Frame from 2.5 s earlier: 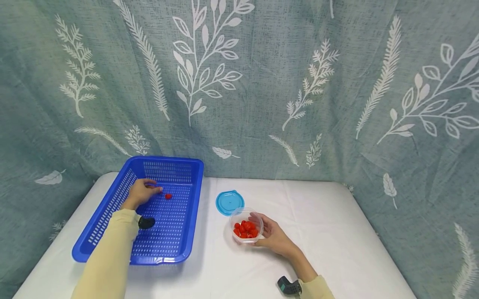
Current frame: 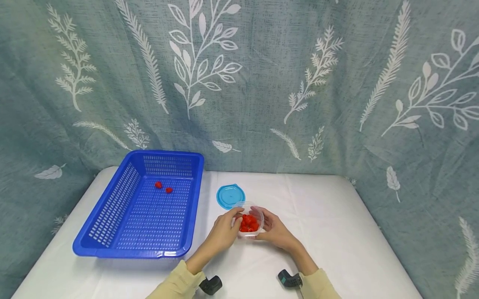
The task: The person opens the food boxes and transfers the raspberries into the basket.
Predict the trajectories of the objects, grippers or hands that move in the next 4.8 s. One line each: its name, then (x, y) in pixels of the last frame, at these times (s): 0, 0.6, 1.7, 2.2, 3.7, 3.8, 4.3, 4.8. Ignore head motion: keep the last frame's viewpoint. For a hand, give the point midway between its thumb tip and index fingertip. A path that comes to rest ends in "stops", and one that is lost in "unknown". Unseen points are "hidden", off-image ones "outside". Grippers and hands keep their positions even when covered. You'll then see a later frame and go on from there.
red raspberry: hidden hidden hidden hidden (227, 233) (220, 232) (179, 193) (163, 171)
left hand: (248, 212) (254, 217) (256, 220) (256, 218) (236, 232) (229, 230) (188, 194) (174, 173)

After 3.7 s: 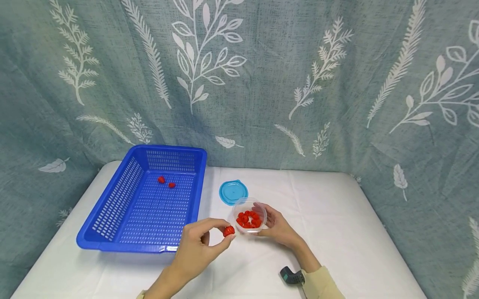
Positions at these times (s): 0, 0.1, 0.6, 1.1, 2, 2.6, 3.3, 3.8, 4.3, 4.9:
red raspberry: (229, 231) (222, 229) (181, 189) (165, 167) (162, 186) stops
left hand: (239, 229) (231, 227) (191, 190) (177, 169) (173, 186) (174, 186) (191, 180) (225, 211) (248, 221) (253, 212)

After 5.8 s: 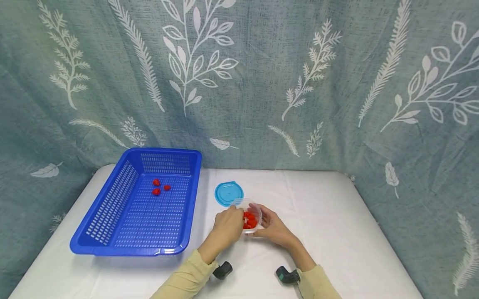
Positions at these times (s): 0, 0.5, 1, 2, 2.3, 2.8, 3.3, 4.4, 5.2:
red raspberry: hidden hidden hidden hidden (240, 219) (236, 226) (225, 235) (176, 180) (171, 196)
left hand: (247, 218) (251, 216) (250, 216) (252, 216) (248, 217) (244, 224) (233, 232) (185, 180) (180, 197)

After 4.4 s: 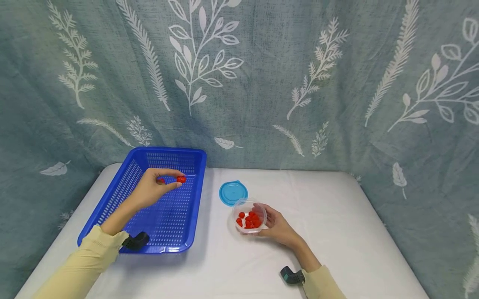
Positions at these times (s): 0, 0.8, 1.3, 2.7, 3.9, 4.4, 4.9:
red raspberry: (181, 179) (176, 195) stops
left hand: (190, 179) (185, 196) (186, 196) (230, 207) (261, 218) stops

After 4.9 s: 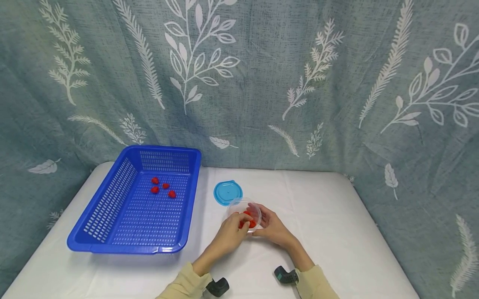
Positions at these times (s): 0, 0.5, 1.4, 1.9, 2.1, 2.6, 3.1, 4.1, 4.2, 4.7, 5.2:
red raspberry: hidden hidden hidden hidden (243, 220) (224, 219) (180, 195) (156, 190) (156, 191) (158, 196) (158, 197)
left hand: (255, 219) (256, 219) (255, 220) (253, 217) (251, 218) (233, 218) (191, 197) (168, 191) (168, 193) stops

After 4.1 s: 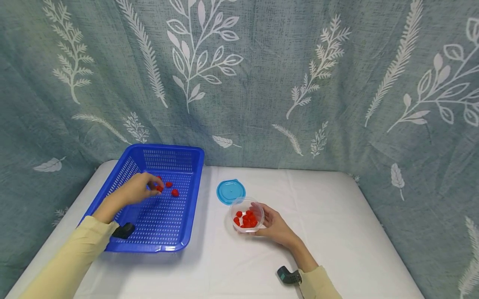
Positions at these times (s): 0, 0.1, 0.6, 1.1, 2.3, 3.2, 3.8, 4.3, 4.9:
left hand: (171, 190) (171, 192) (169, 196) (170, 194) (212, 206) (255, 212) (255, 221) stops

